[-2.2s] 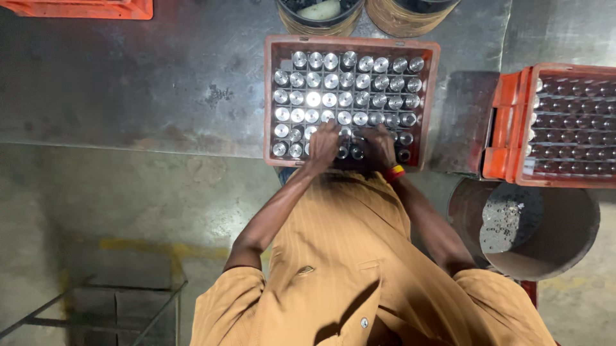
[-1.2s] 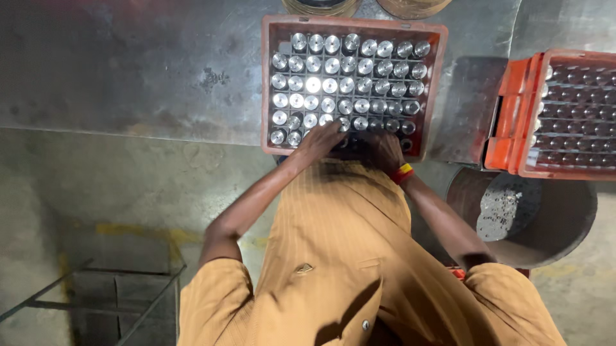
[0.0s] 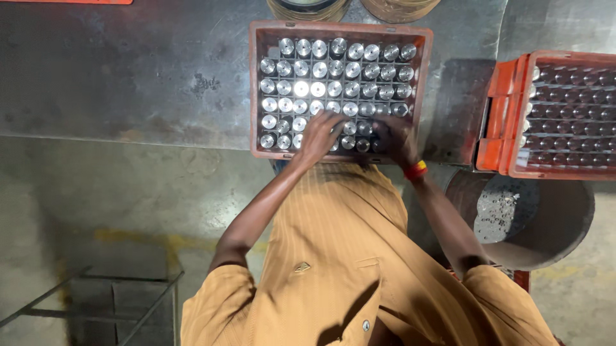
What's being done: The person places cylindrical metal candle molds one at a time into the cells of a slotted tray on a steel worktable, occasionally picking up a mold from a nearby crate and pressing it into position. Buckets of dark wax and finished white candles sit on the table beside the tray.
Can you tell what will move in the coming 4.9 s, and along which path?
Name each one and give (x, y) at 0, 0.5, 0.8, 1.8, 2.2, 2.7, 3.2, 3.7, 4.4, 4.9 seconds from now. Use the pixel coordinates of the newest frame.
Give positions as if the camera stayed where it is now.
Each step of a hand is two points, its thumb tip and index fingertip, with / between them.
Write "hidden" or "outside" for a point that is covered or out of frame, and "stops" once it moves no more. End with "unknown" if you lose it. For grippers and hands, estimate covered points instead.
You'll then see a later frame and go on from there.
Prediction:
shiny metal cylinder mold: (348, 111) (358, 99) (360, 114) hidden hidden hidden hidden hidden hidden hidden
shiny metal cylinder mold: (381, 112) (394, 111) (397, 118) hidden hidden hidden hidden hidden hidden hidden
shiny metal cylinder mold: hidden hidden hidden (414, 126) (392, 132) hidden hidden hidden hidden hidden
shiny metal cylinder mold: hidden hidden hidden hidden hidden hidden (407, 134) (393, 131) hidden hidden
shiny metal cylinder mold: hidden hidden hidden hidden hidden hidden hidden hidden (382, 101) (390, 130)
shiny metal cylinder mold: hidden hidden hidden hidden hidden hidden hidden hidden (413, 146) (392, 149)
left hand: (345, 125)/(348, 118) (368, 106)/(360, 98) (367, 117)/(362, 103) (361, 111)/(358, 106) (350, 145)/(366, 129) (358, 148)/(354, 143) (361, 142)/(358, 129) (366, 138)/(375, 129) (400, 108)/(398, 101) (390, 131)/(398, 121)
right hand: (374, 126)/(374, 117) (401, 110)/(406, 102) (392, 116)/(396, 109) (407, 124)/(407, 117) (385, 144)/(384, 133) (376, 150)/(375, 138) (391, 147)/(398, 131) (396, 151)/(389, 144) (429, 147)/(423, 131) (392, 161)/(391, 145)

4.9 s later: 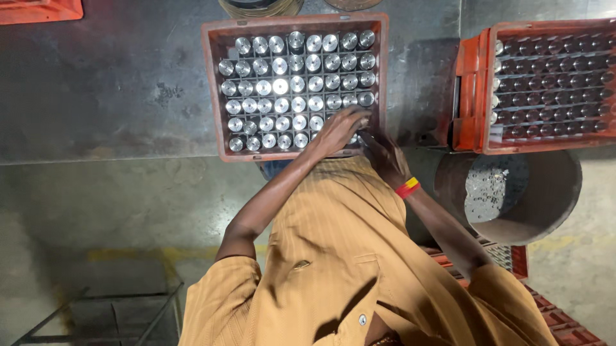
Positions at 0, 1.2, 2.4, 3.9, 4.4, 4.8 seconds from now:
handful of small dark pieces: hidden hidden hidden outside outside (340, 27)
left hand: (363, 121)/(370, 110) (227, 108)/(212, 112) (236, 118)/(231, 115) (219, 110)/(212, 113) (223, 108)/(217, 111) (232, 109)/(224, 105)
right hand: (368, 150)/(365, 135) (369, 118)/(370, 99) outside outside outside outside/(338, 1)

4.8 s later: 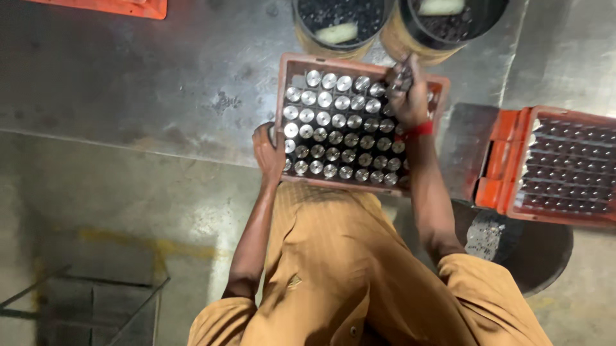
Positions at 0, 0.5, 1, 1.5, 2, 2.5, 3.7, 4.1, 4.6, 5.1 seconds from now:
handful of small dark pieces: (401, 79) (316, 150) (300, 154) (268, 165) (287, 160) (279, 161) (278, 158) (283, 156) (284, 153) (290, 152)
left hand: (280, 128)/(272, 122) (308, 134)/(322, 129) (292, 142)/(304, 142) (258, 152)/(265, 149) (291, 143)/(290, 141) (271, 148)/(277, 148) (269, 143)/(280, 143) (275, 143)/(283, 143) (274, 134)/(283, 138) (285, 131)/(293, 146)
right hand: (417, 50)/(405, 57) (304, 151)/(308, 146) (312, 141)/(313, 137) (299, 168)/(300, 163) (300, 158)/(299, 149) (302, 148)/(305, 143) (306, 135)/(307, 131) (300, 123)/(302, 117) (309, 117)/(309, 112) (300, 121)/(296, 112)

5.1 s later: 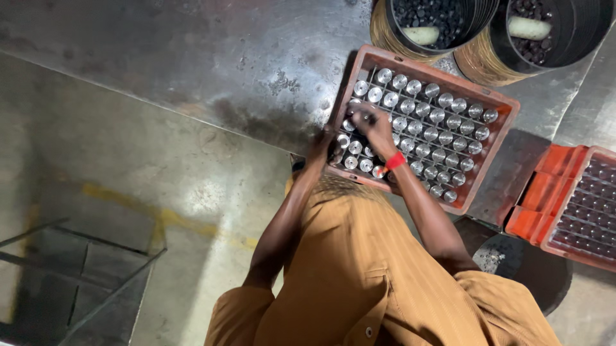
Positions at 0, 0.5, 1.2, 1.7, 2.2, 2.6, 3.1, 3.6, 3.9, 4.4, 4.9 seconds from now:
handful of small dark pieces: (333, 146) (323, 146) (331, 149) (331, 154) (333, 150) (334, 147) (330, 146) (347, 148) (330, 145) (346, 139) (334, 146)
left hand: (332, 124)/(336, 140) (321, 129)/(327, 133) (328, 134)/(338, 135) (334, 132)/(339, 139) (336, 132)/(339, 136) (337, 132)/(342, 135) (328, 129)/(338, 135) (354, 138)/(356, 138) (332, 127)/(338, 135) (350, 128)/(353, 134) (334, 132)/(342, 134)
right hand: (352, 116)/(349, 107) (357, 85)/(361, 82) (358, 156)/(360, 149) (349, 159)/(352, 154) (359, 153)/(361, 147) (359, 146)/(360, 138) (364, 133)/(368, 128) (356, 145)/(352, 136) (367, 112)/(370, 111) (353, 135)/(351, 127) (370, 88)/(373, 83)

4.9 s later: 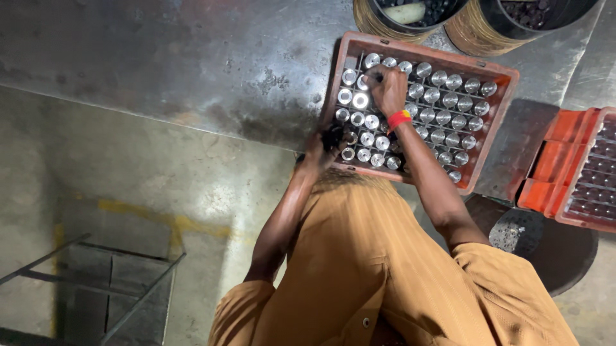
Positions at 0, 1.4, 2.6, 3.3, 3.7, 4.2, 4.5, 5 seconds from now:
handful of small dark pieces: (332, 137) (334, 139) (338, 144) (350, 145) (337, 144) (350, 144) (342, 133) (353, 132)
left hand: (330, 124)/(338, 125) (331, 122)/(336, 126) (338, 134)/(342, 132) (360, 146)/(360, 138) (332, 135)/(341, 128) (358, 141)/(359, 130) (315, 122)/(342, 113) (347, 119)/(352, 103)
right hand: (362, 74)/(364, 69) (376, 61)/(380, 61) (368, 153)/(371, 148) (359, 154)/(361, 142) (368, 145)/(370, 137) (361, 143)/(359, 140) (373, 126)/(377, 122) (358, 144)/(357, 130)

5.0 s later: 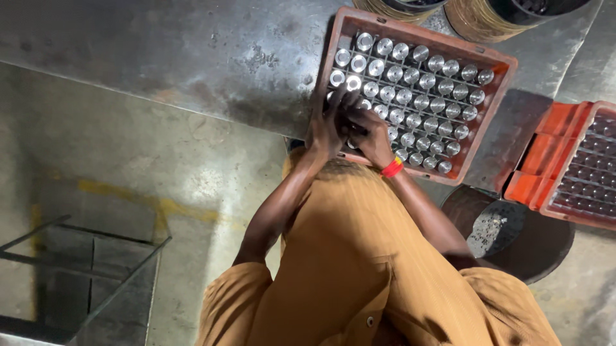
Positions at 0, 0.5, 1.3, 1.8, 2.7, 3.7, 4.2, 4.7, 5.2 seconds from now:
handful of small dark pieces: hidden hidden hidden hidden hidden hidden outside (473, 59) (353, 122)
left hand: (338, 104)/(344, 87) (291, 105)/(317, 88) (278, 118)/(301, 101) (279, 115)/(300, 101) (309, 109)/(300, 102) (301, 98)/(286, 97) (299, 96)/(286, 97) (319, 102)/(311, 94) (346, 91)/(366, 89)
right hand: (350, 130)/(349, 115) (369, 88)/(374, 84) (346, 89)/(341, 89) (355, 90)/(341, 88) (368, 59)/(372, 57) (451, 3)/outside outside (496, 24)/(482, 31) (348, 111)/(349, 103)

